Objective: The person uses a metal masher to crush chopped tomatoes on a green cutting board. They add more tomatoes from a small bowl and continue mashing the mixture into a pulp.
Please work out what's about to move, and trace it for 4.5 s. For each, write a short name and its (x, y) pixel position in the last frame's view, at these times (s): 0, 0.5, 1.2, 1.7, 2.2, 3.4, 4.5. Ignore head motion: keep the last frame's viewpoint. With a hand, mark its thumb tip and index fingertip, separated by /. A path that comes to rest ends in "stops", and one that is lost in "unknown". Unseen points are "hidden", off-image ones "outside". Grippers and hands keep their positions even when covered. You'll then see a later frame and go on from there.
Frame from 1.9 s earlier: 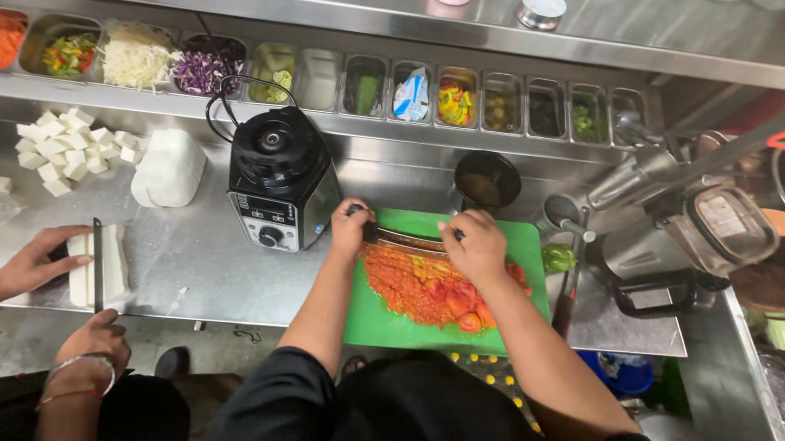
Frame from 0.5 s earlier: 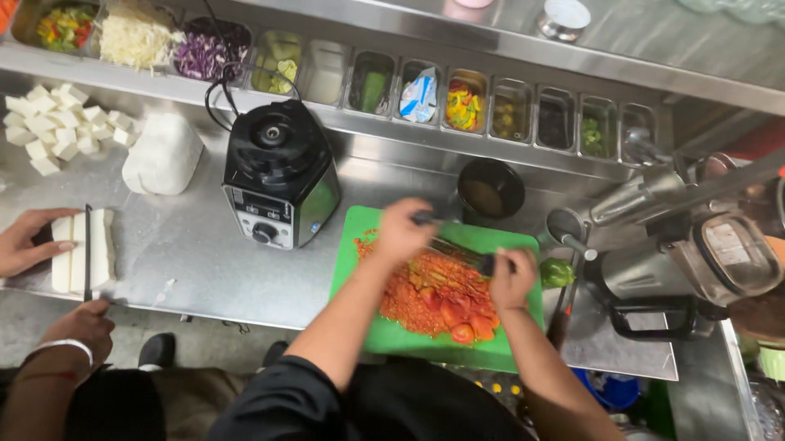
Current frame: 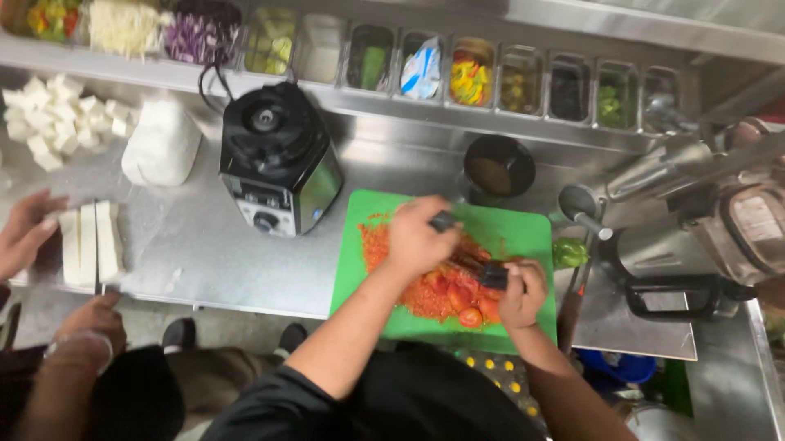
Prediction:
double-bladed mezzaluna chopper with black handles: (466, 260) (470, 262) (427, 246) (424, 240) (427, 239) (405, 241) (413, 243)
left hand: (438, 224)/(428, 216) (430, 234)/(429, 224) (392, 211)/(389, 200) (389, 208)/(387, 199) (390, 213)/(389, 204) (371, 215)/(368, 210) (364, 225)/(360, 219)
right hand: (504, 265)/(504, 266) (507, 269)/(507, 273) (473, 247)/(480, 253) (471, 243)/(477, 246) (476, 234)/(483, 237) (456, 240)/(467, 244) (460, 242)/(463, 243)

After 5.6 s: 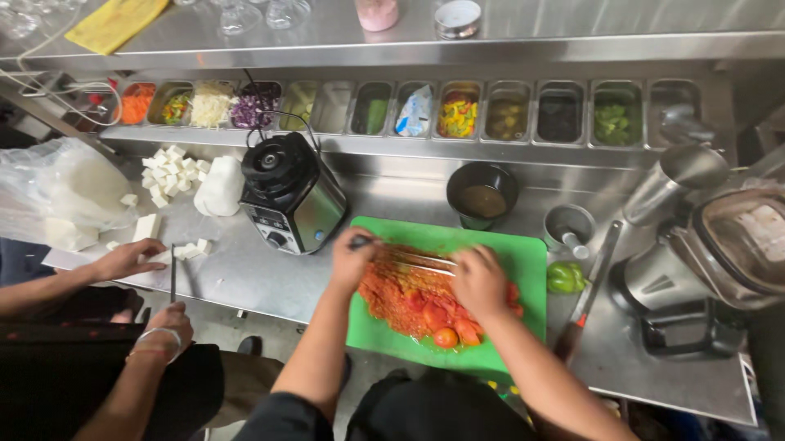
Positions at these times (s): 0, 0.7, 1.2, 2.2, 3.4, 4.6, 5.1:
double-bladed mezzaluna chopper with black handles: (420, 262) (427, 264) (425, 262) (515, 299) (410, 251) (431, 263) (404, 262)
left hand: (374, 248)/(371, 243) (387, 251)/(381, 247) (395, 250)/(388, 246) (511, 252)/(511, 239) (389, 213)/(382, 220) (406, 233)/(404, 222) (383, 230)/(380, 225)
right hand: (456, 257)/(455, 255) (465, 260)/(466, 260) (458, 268)/(460, 269) (531, 350)/(529, 347) (449, 251)/(451, 254) (464, 256)/(468, 261) (432, 259)/(437, 261)

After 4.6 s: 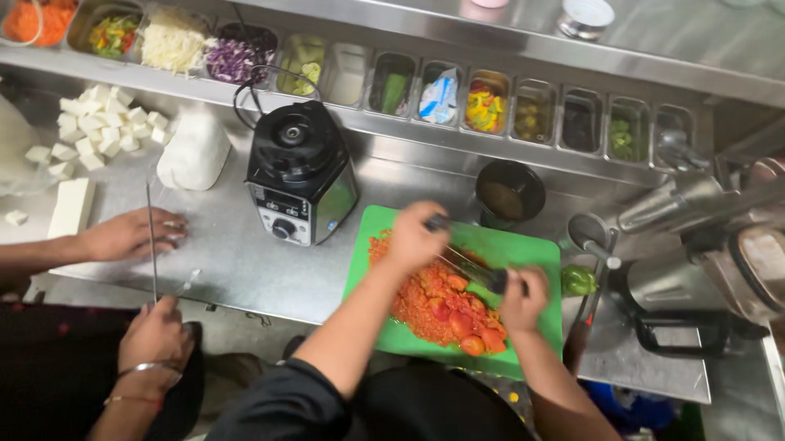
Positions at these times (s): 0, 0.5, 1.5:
double-bladed mezzaluna chopper with black handles: (465, 263) (438, 261) (444, 255)
left hand: (433, 227)/(431, 216) (407, 222)/(404, 216) (420, 215)/(415, 210)
right hand: (507, 261)/(512, 266) (479, 263)/(483, 265) (487, 263)/(495, 268)

